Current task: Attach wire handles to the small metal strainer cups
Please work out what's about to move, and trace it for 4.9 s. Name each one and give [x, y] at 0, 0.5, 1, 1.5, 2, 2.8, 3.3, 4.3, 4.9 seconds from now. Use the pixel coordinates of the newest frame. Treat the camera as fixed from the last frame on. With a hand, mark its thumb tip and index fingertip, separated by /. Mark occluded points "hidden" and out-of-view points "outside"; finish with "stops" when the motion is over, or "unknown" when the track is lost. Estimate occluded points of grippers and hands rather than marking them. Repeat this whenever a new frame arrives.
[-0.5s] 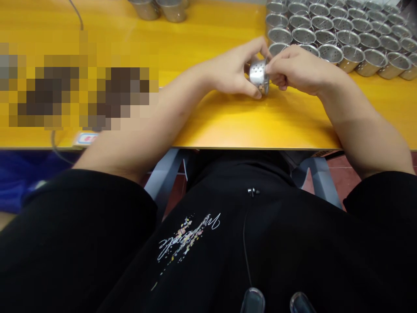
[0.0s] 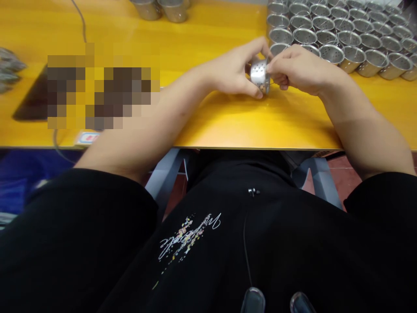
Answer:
small perforated metal strainer cup with wire handle: [260, 75] [259, 75] [260, 71] [262, 74] [263, 85] [262, 84] [261, 82] [261, 85] [263, 89]
left hand: [260, 97]/[267, 65] [263, 100]/[269, 66] [263, 95]/[272, 64] [266, 96]/[281, 55] [263, 74]/[261, 67] [261, 72]/[258, 70] [258, 71]/[260, 71] [261, 76]/[261, 74] [260, 76]/[262, 75]
right hand: [269, 77]/[284, 81] [262, 79]/[284, 80] [266, 76]/[273, 72] [268, 68]/[268, 68] [265, 72]/[264, 71] [259, 72]/[263, 70] [269, 70]/[268, 70] [267, 75]/[264, 64] [259, 76]/[262, 66]

